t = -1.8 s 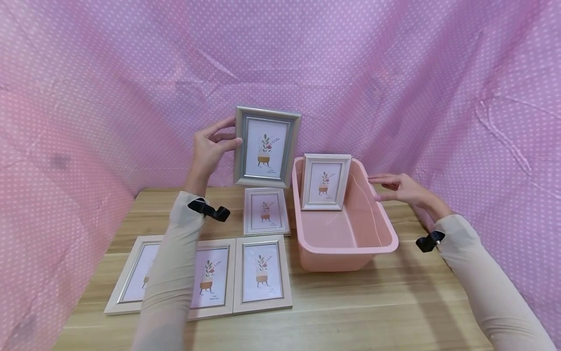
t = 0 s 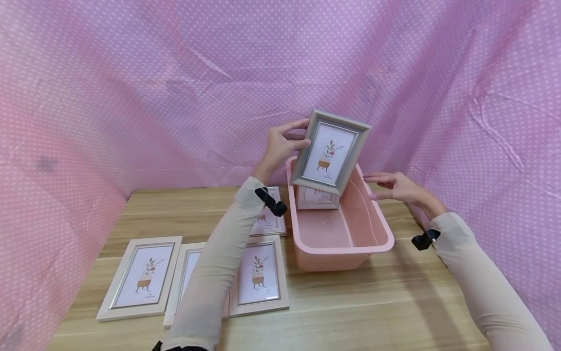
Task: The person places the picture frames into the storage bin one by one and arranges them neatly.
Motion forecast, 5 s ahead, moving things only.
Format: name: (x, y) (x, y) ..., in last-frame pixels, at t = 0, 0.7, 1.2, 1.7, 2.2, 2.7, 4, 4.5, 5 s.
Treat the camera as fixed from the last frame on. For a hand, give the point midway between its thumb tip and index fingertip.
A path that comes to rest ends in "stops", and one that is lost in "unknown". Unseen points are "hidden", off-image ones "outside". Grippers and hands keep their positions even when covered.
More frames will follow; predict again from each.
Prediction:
silver-gray picture frame: (330, 153) (335, 168) (334, 171) (332, 174) (331, 177) (328, 180) (324, 186) stops
left hand: (308, 130) (322, 144) (323, 148) (321, 150) (320, 151) (315, 156) (312, 159) (310, 162) (307, 164)

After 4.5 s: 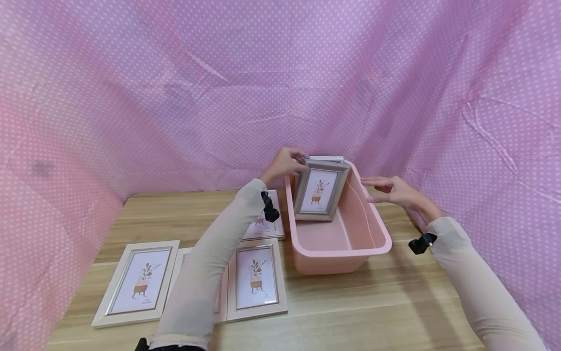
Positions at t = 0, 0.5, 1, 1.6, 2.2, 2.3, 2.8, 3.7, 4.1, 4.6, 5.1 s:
left hand: (307, 164) (304, 166) (308, 165) (308, 170) (307, 170) (307, 170) (307, 167) (300, 155) (276, 153) (248, 167) (234, 184)

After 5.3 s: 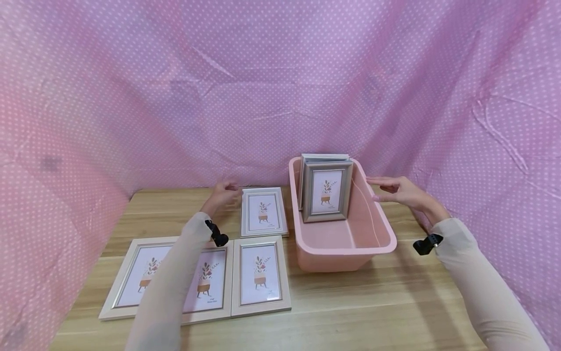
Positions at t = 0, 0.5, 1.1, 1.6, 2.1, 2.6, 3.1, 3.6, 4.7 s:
left hand: (236, 188) (238, 193) (241, 196) (242, 195) (242, 196) (241, 194) (242, 193) (244, 187) (246, 176)

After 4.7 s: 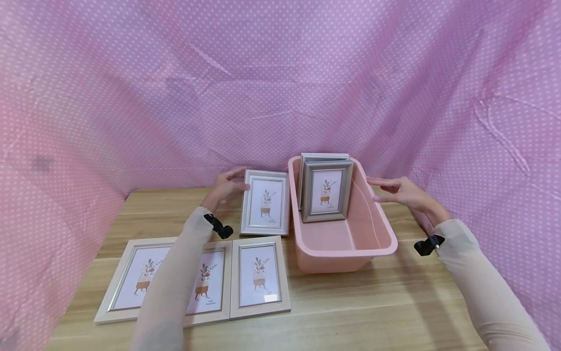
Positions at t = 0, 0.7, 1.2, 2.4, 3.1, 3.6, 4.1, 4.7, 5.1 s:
white picture frame: (266, 203) (265, 202) (264, 201) (256, 195) stops
left hand: (245, 177) (243, 177) (241, 176) (233, 170) stops

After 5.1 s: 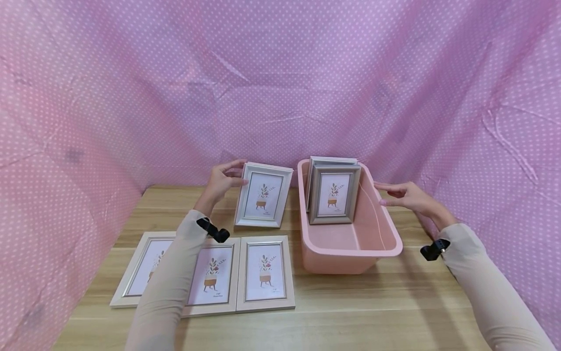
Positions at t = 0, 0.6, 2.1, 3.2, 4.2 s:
white picture frame: (264, 195) (264, 190) (267, 153) (294, 146) (322, 156)
left hand: (243, 171) (244, 164) (238, 126) (264, 118) (295, 127)

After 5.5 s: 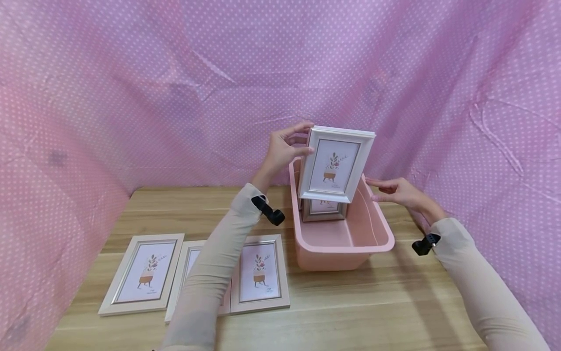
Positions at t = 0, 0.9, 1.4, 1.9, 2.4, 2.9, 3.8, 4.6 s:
white picture frame: (334, 165) (333, 181) (330, 185) (329, 191) (328, 195) stops
left hand: (312, 136) (315, 155) (315, 163) (316, 170) stops

